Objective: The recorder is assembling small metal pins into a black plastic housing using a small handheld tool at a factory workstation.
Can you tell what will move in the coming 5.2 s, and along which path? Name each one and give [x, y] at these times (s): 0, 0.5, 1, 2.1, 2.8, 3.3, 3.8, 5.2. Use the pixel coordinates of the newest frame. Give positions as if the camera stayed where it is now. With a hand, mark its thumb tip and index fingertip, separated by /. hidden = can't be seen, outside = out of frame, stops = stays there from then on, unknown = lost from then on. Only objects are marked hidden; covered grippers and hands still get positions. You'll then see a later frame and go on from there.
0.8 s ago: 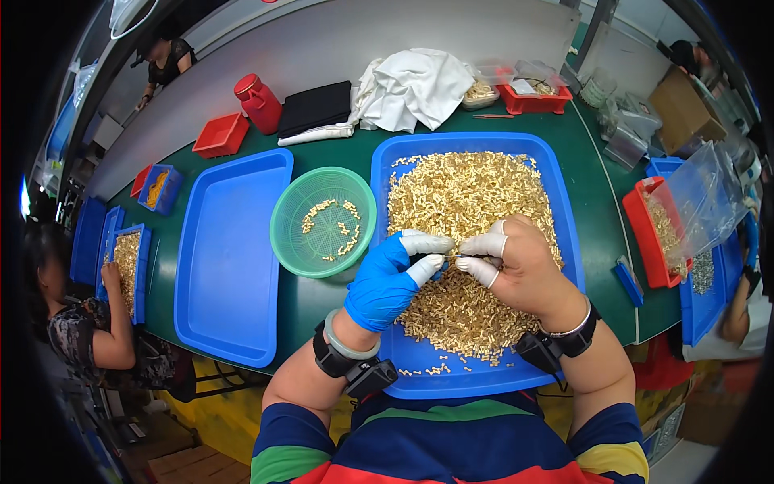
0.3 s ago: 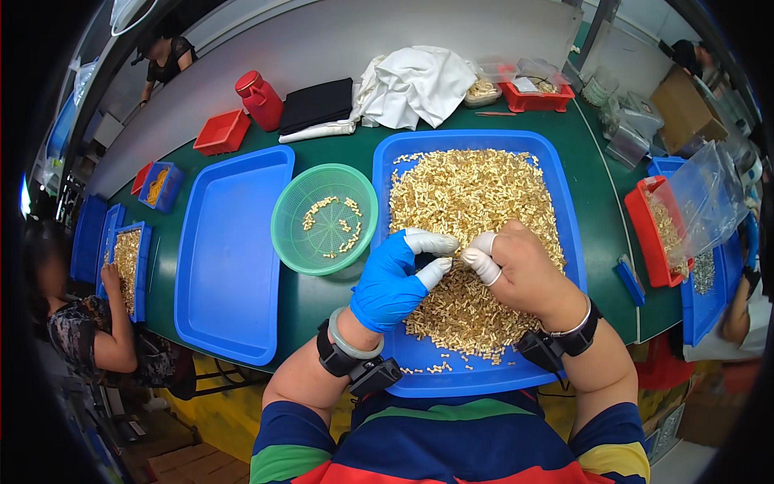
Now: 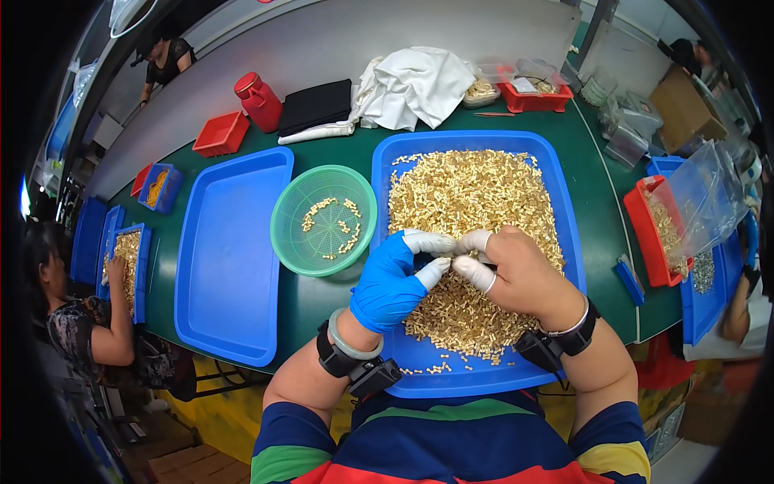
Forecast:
left hand: [446, 267]/[448, 246] [443, 265]/[446, 243] [448, 268]/[445, 232] [447, 266]/[447, 257] [449, 266]/[448, 255] [446, 263]/[446, 251] [447, 266]/[448, 253] [456, 254]/[446, 270]

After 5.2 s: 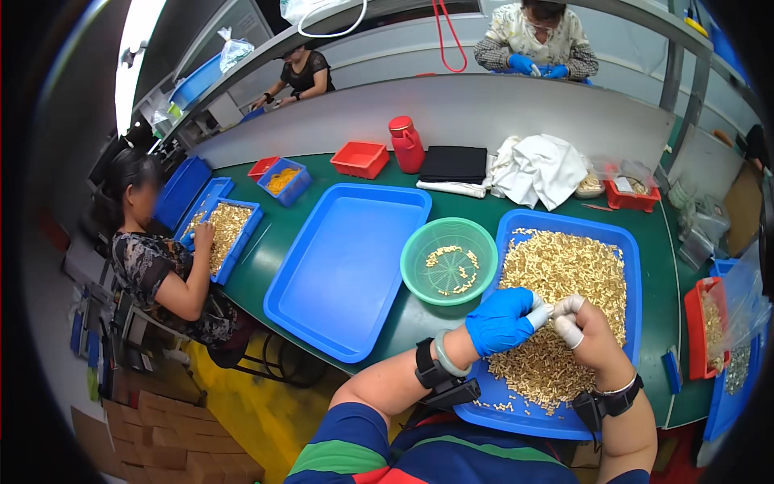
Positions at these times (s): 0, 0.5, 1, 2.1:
left hand: [550, 310]/[537, 323] [489, 269]/[482, 274] [519, 308]/[521, 301] [532, 323]/[532, 310]

